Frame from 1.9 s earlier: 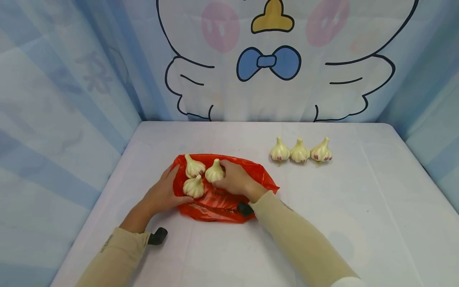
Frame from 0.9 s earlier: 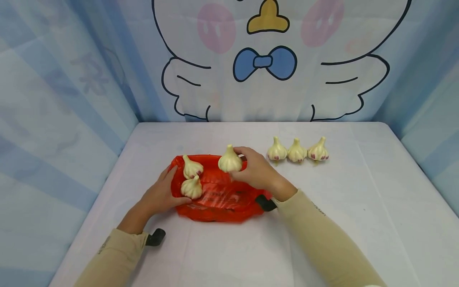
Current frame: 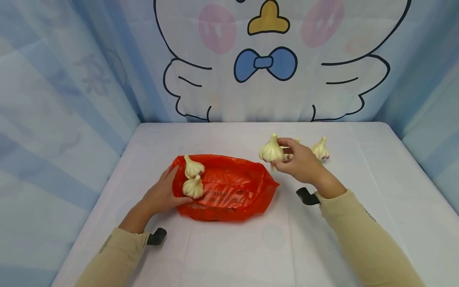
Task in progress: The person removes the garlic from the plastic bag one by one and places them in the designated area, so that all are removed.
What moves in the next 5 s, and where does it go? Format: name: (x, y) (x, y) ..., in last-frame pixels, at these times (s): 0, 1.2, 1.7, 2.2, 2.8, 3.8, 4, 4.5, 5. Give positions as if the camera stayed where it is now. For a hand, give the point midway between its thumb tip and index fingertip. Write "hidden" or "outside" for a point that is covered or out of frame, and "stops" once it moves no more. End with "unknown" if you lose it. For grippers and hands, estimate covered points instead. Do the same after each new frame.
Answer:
white garlic bulb: (272, 151) (335, 147) (343, 147) (342, 148) stops
right hand: (275, 151) (337, 147) (345, 146) (345, 147) (345, 150) stops

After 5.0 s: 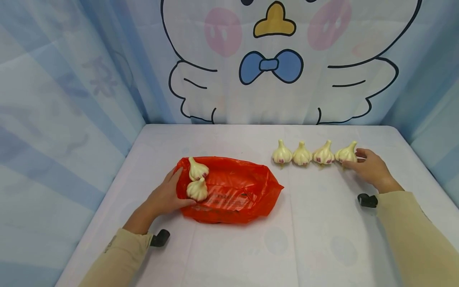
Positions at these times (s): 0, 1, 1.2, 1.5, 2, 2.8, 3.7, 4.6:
right hand: (350, 155) (352, 156) (353, 155) (352, 153) (320, 158) (240, 170) (203, 183) (199, 189)

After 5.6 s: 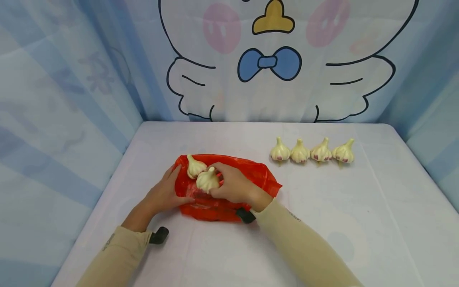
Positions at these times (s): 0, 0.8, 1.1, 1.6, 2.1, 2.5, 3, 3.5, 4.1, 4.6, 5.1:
white garlic bulb: (207, 181) (255, 160) (277, 155) (290, 159) (290, 164) (286, 167) (285, 169) (287, 172) (285, 170) stops
right hand: (211, 180) (258, 160) (278, 156) (292, 159) (292, 163) (287, 167) (287, 168) (286, 167) (287, 167) (290, 164) (290, 163)

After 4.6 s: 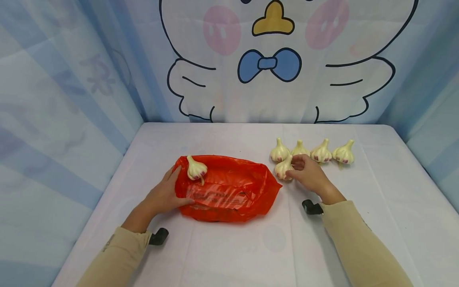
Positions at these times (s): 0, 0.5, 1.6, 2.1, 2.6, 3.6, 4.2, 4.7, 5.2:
white garlic bulb: (196, 169) (196, 169) (196, 169) (196, 169) (196, 169) (193, 175) (211, 170) (247, 166) (281, 163)
right hand: (290, 164) (290, 163) (250, 153) (208, 169) (199, 171) (195, 174) (213, 168) (251, 164) (286, 162)

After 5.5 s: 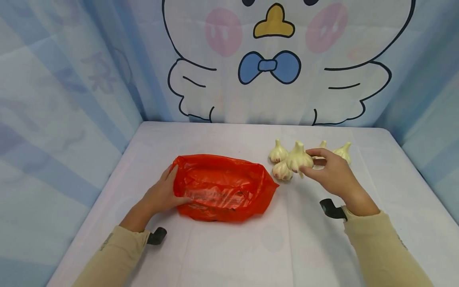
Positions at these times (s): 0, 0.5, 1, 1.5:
white garlic bulb: (299, 159) (310, 164) (307, 168) (304, 170)
right hand: (303, 160) (313, 163) (309, 165) (307, 168)

